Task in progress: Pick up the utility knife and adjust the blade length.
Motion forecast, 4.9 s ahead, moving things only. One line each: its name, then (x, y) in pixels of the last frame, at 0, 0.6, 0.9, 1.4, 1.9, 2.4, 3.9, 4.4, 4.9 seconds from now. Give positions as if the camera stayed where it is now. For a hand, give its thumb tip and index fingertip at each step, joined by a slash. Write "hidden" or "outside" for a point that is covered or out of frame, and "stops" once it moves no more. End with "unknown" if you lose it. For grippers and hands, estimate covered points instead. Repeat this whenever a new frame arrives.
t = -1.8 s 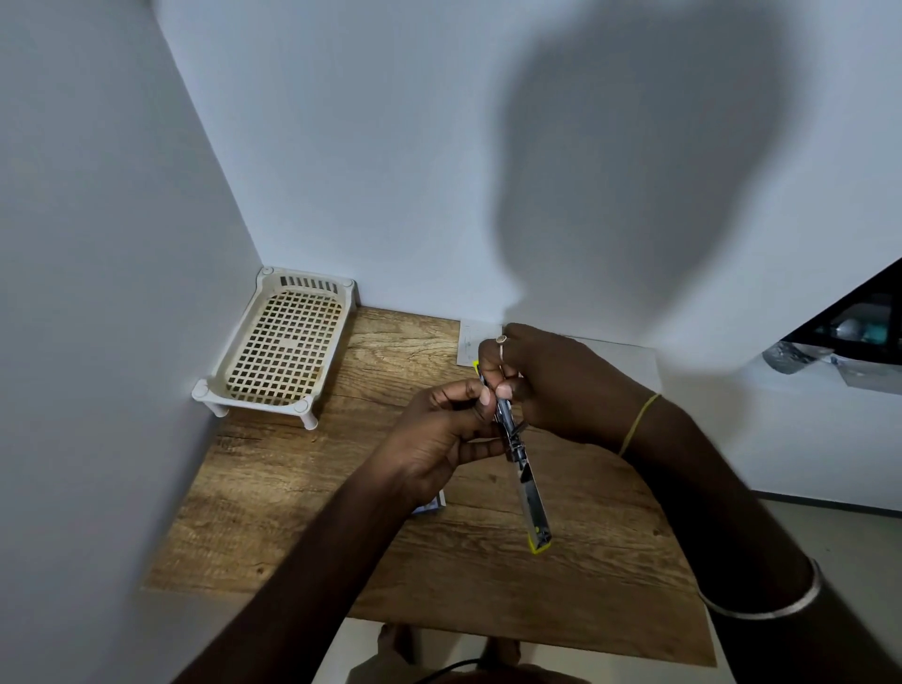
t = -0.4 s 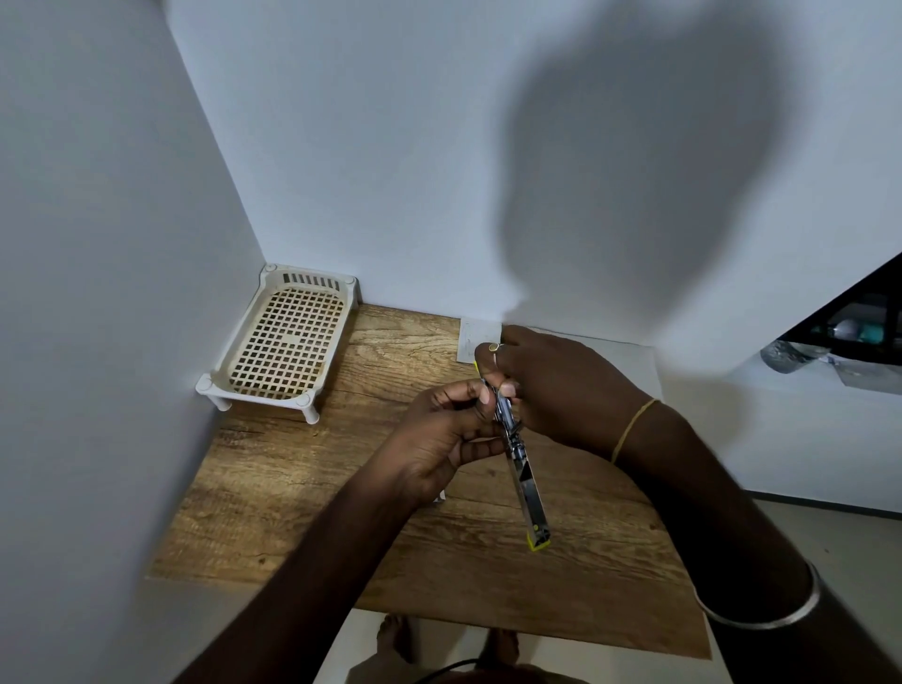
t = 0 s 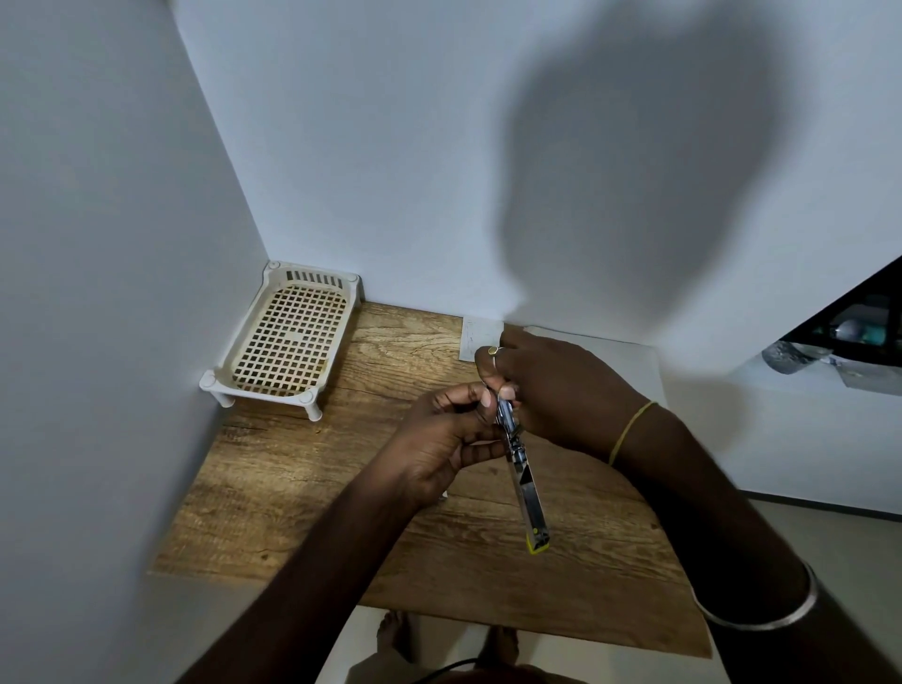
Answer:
small metal stapler with yellow tips: (517, 456) (514, 449) (512, 446) (512, 443) (508, 440) (506, 442) (510, 454) stops

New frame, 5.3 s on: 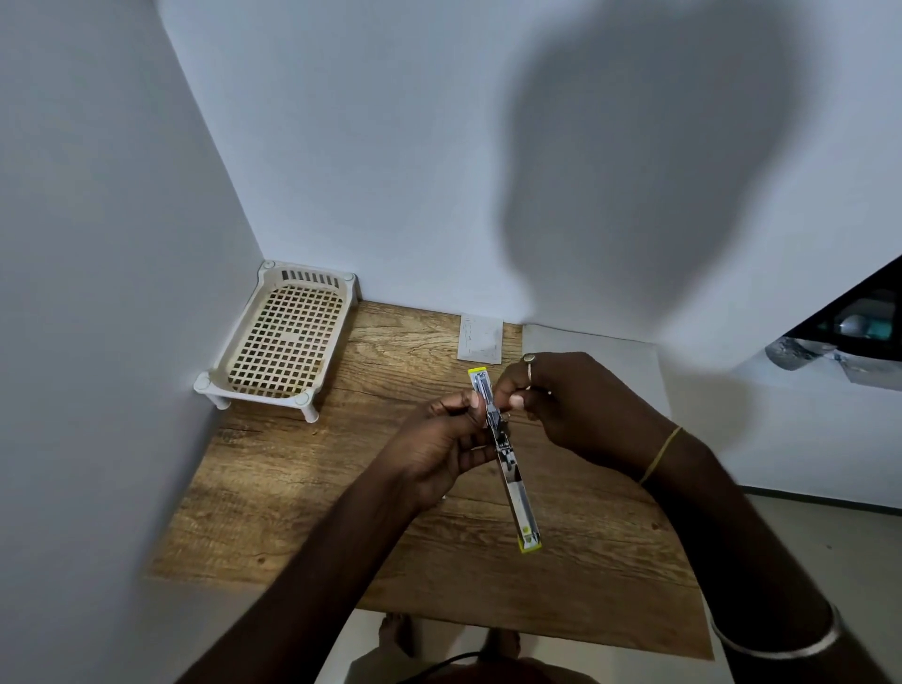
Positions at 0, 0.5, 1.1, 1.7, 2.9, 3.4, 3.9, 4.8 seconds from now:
small metal stapler with yellow tips: (505, 456) (506, 460) (508, 461) (489, 420) (510, 468) stops
left hand: (493, 407)/(501, 404) (488, 408)/(506, 410) (487, 416)/(504, 415) (481, 423)/(498, 419) (456, 478)/(477, 453) (457, 477)/(478, 456) (459, 472)/(476, 444) (459, 456)/(473, 428)
right hand: (515, 398)/(498, 408) (516, 394)/(502, 396) (490, 406)/(484, 389) (495, 417)/(482, 389) (507, 479)/(507, 457) (509, 475)/(509, 469) (510, 482)/(507, 463) (504, 492)/(504, 458)

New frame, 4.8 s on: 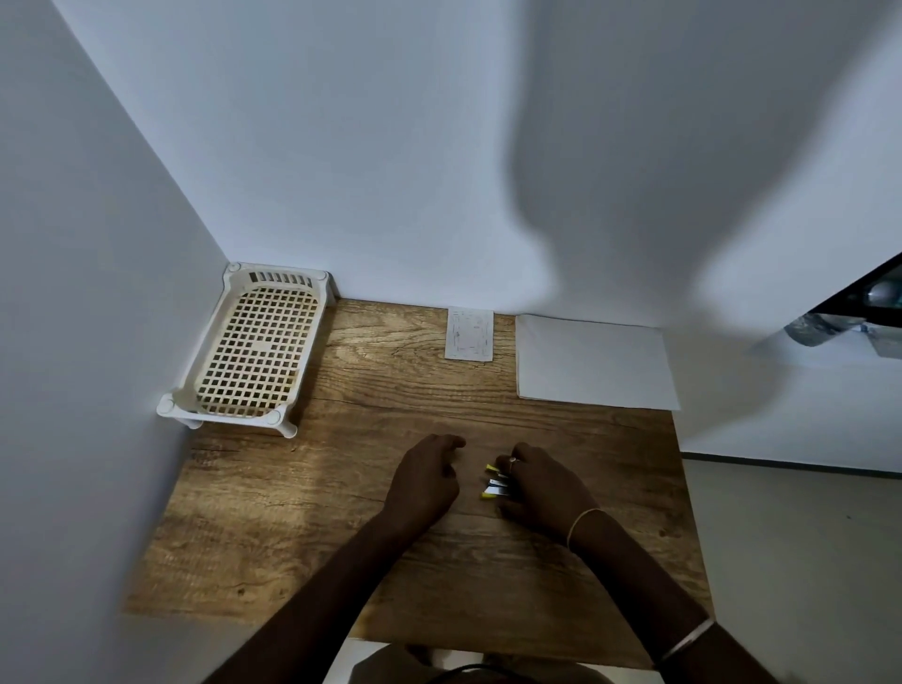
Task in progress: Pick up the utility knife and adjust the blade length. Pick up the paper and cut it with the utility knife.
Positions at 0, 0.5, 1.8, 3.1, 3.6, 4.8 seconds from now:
small metal stapler with yellow tips: (499, 484) (513, 486) (513, 486) (513, 486) (501, 483) (489, 388)
small white paper with staples: (469, 334) (469, 334) (467, 404) (467, 393) (460, 349) (481, 211)
left hand: (446, 471)/(461, 437) (455, 436)/(456, 377) (445, 479)/(456, 427) (454, 426)/(449, 421) (445, 391)/(436, 382) (445, 307)/(420, 280)
right hand: (497, 505)/(496, 467) (484, 430)/(489, 376) (475, 455)/(474, 432) (492, 407)/(496, 419) (499, 509)/(496, 464) (494, 370)/(475, 332)

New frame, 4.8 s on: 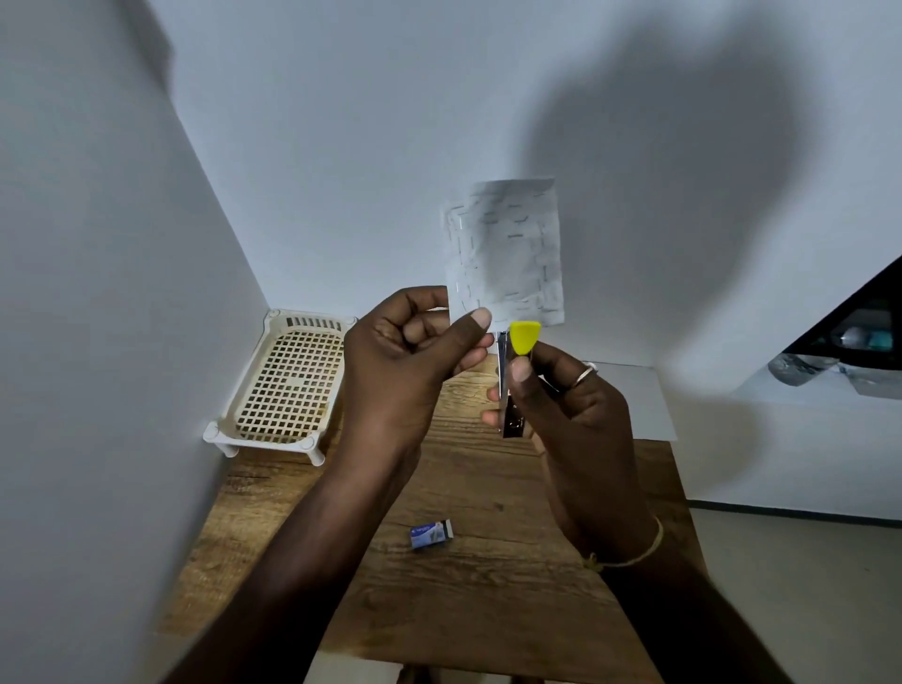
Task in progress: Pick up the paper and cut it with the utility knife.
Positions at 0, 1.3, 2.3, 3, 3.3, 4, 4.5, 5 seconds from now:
small metal stapler with yellow tips: (514, 377) (518, 367) (536, 389) (537, 399) (531, 397) (540, 392) (531, 418) (531, 496)
small white paper with staples: (503, 255) (509, 272) (526, 289) (529, 305) (527, 318) (522, 321) (487, 339) (494, 382)
left hand: (481, 318)/(463, 300) (491, 338)/(476, 320) (520, 340)/(521, 359) (494, 350)/(505, 358) (498, 357)/(503, 368) (504, 364)/(500, 377) (484, 369)/(475, 388) (481, 406)/(472, 417)
right hand: (519, 361)/(501, 340) (516, 345)/(494, 355) (524, 365)/(511, 374) (533, 376)/(512, 382) (508, 396)/(528, 386) (520, 394)/(536, 382) (517, 425)/(532, 417) (533, 510)/(527, 488)

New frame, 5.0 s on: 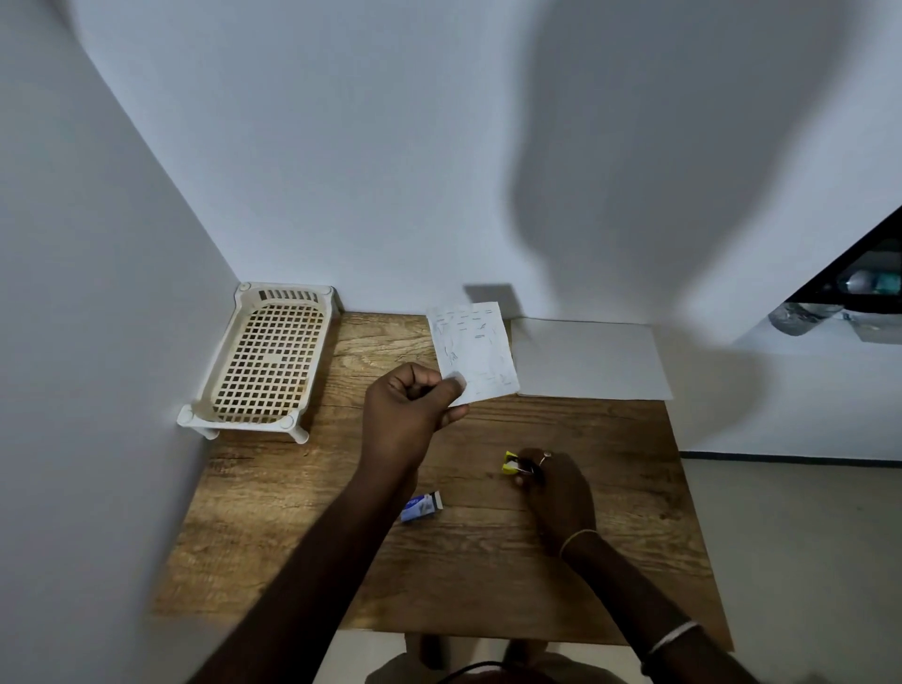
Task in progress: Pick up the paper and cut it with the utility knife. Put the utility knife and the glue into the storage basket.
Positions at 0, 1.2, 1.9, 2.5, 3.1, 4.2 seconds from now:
small white paper with staples: (472, 354) (486, 353) (474, 404) (478, 397) (471, 338) (472, 343)
left hand: (459, 380)/(449, 393) (467, 379)/(457, 377) (466, 421)/(451, 411) (473, 454)/(473, 419) (459, 389)/(464, 355) (422, 520)/(424, 491)
right hand: (524, 478)/(517, 456) (516, 376)/(520, 368) (491, 419)/(501, 417) (478, 444)/(480, 421) (473, 370)/(474, 356) (437, 499)/(436, 500)

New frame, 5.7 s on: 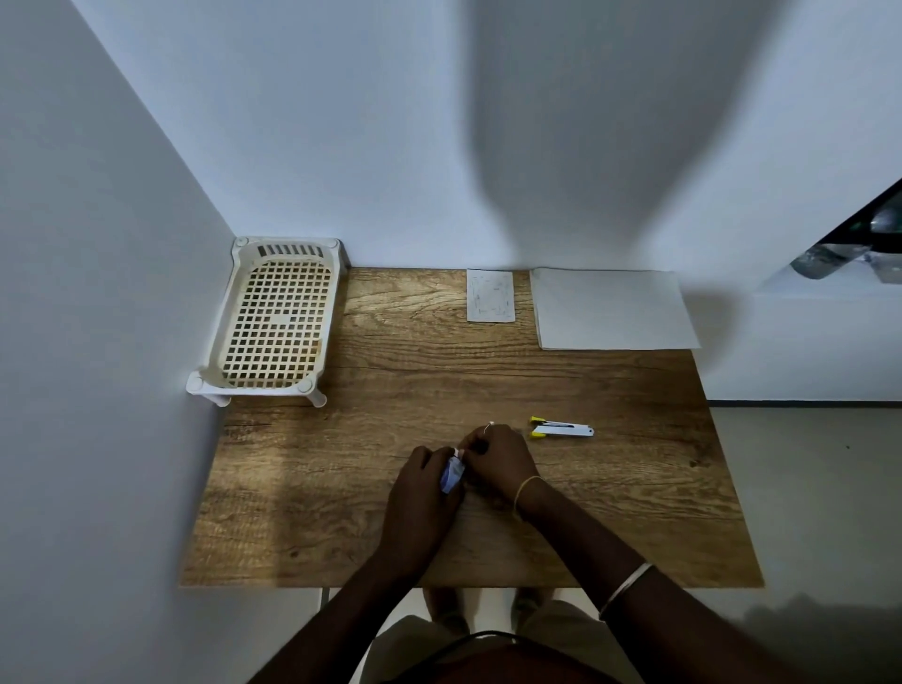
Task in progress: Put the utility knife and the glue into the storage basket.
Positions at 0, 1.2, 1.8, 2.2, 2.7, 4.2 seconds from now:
small metal stapler with yellow tips: (561, 429) (561, 429) (575, 414) (576, 416) (498, 385) (264, 264)
small blue staple box: (452, 472) (491, 457) (565, 429) (567, 432) (494, 404) (277, 276)
left hand: (461, 487)/(456, 453) (487, 469)/(488, 422) (551, 430)/(570, 386) (545, 437)/(567, 388) (469, 410)/(486, 362) (261, 289)/(272, 266)
right hand: (462, 451)/(463, 451) (503, 461)/(488, 428) (567, 434)/(560, 416) (568, 439)/(559, 416) (491, 411)/(481, 396) (285, 283)/(287, 273)

